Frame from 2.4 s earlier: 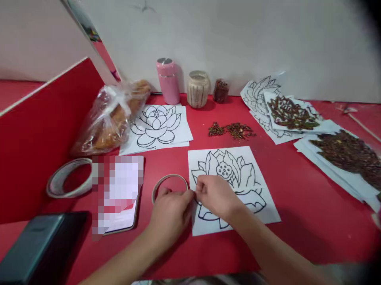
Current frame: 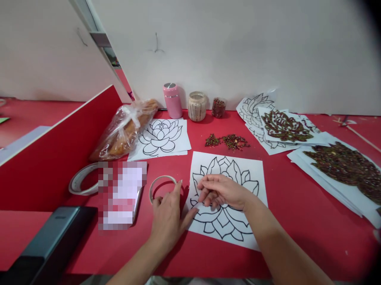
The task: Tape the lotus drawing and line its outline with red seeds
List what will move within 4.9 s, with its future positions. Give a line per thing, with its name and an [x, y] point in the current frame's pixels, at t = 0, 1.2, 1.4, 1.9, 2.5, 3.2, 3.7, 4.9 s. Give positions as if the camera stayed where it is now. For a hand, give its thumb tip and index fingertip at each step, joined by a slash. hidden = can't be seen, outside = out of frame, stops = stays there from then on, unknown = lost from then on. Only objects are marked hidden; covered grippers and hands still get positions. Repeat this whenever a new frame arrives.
thin tape roll: [164, 191] [162, 191] [167, 186] [168, 176] stops
left hand: [192, 206]/[181, 183] [165, 210]/[169, 186] [179, 200]/[184, 178] [180, 185]/[181, 168] [183, 197]/[183, 181] [250, 238]/[250, 227] [267, 232]/[264, 217] [270, 237]/[263, 212]
right hand: [202, 182]/[201, 190] [254, 214]/[255, 192] [254, 213]/[253, 193] [259, 217]/[258, 199] [271, 207]/[270, 191] [260, 185]/[251, 173] [265, 180]/[259, 169] [261, 192]/[258, 191]

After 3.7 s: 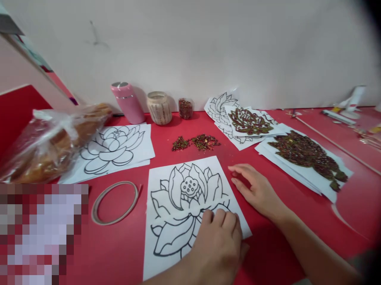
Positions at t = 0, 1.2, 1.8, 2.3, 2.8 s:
right hand: [237, 181]/[229, 170] [235, 195]/[232, 195] [235, 197]/[231, 193] [235, 198]/[232, 193] [240, 199]/[236, 199]

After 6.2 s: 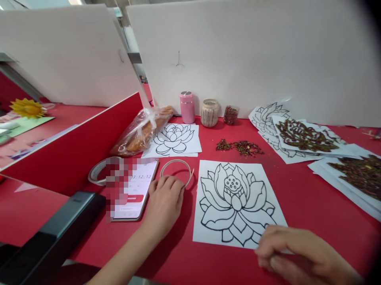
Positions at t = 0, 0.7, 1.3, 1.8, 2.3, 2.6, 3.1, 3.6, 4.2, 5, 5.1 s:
thin tape roll: [176, 174] [212, 181] [208, 189] [188, 192] [188, 204] [182, 206] [178, 199] [174, 197] [174, 193] stops
left hand: [181, 189]/[184, 191] [208, 205]/[219, 205] [214, 203]/[219, 199] [199, 208]/[204, 196] [196, 214]/[203, 203] [197, 214]/[202, 206] [194, 210]/[196, 208] [193, 206]/[191, 209] [196, 206]/[191, 214] [198, 204]/[191, 210] [198, 205]/[190, 210]

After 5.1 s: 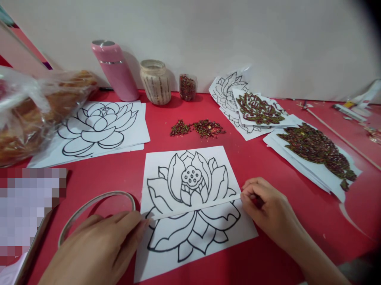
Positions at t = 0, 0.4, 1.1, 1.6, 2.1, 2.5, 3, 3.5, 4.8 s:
thin tape roll: [97, 222] [100, 219] [103, 218] [100, 222] [88, 234] [87, 235] [91, 227] [94, 222] hidden
left hand: [142, 228]/[135, 233] [145, 225]/[137, 237] [146, 225]/[138, 237] [138, 230]/[132, 247] [131, 233]/[132, 243] [130, 233]/[132, 238] [136, 226]/[125, 247] [136, 222]/[125, 245] unknown
right hand: [246, 197]/[249, 203] [246, 198]/[250, 204] [243, 199]/[251, 206] [240, 202]/[250, 208] [241, 201]/[249, 205] [242, 202]/[249, 205] [241, 202]/[248, 204] [241, 202]/[250, 205] [245, 196]/[253, 204]

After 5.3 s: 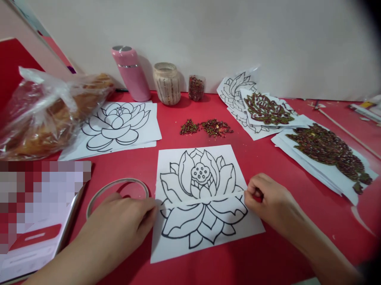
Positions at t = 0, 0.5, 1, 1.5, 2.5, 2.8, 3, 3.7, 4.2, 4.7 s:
thin tape roll: [118, 202] [119, 205] [120, 205] [120, 203] [121, 206] [121, 206] [120, 207] [122, 206] [123, 208] [126, 205]
left hand: [152, 211]/[147, 224] [156, 208]/[144, 228] [151, 211]/[144, 228] [155, 209]/[147, 224] [154, 211]/[149, 225] [154, 210]/[148, 226] [155, 210]/[148, 226] [149, 217]/[150, 224] [152, 217]/[148, 229] [148, 222]/[147, 232]
right hand: [250, 193]/[257, 198] [254, 190]/[255, 183] [211, 218]/[200, 202] [250, 217]/[238, 197] [200, 222]/[189, 208] [241, 218]/[229, 200] [260, 215]/[251, 198] [168, 212]/[170, 220] [169, 209]/[168, 217] [170, 209]/[167, 215]

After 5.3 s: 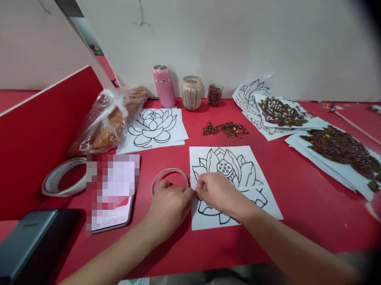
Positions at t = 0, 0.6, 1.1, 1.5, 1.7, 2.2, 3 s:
thin tape roll: [170, 185] [161, 181] [170, 178] [170, 181] [170, 180] [166, 181] [166, 182]
left hand: [186, 198]/[185, 204] [183, 192]/[181, 199] [189, 191]/[187, 169] [194, 190]/[190, 170] [193, 189]/[190, 169] [190, 189]/[187, 167] [190, 189]/[186, 168]
right hand: [202, 191]/[201, 196] [200, 192]/[202, 195] [205, 194]/[201, 194] [207, 194]/[201, 193] [208, 193]/[201, 194] [208, 186]/[202, 188] [243, 158]/[236, 160]

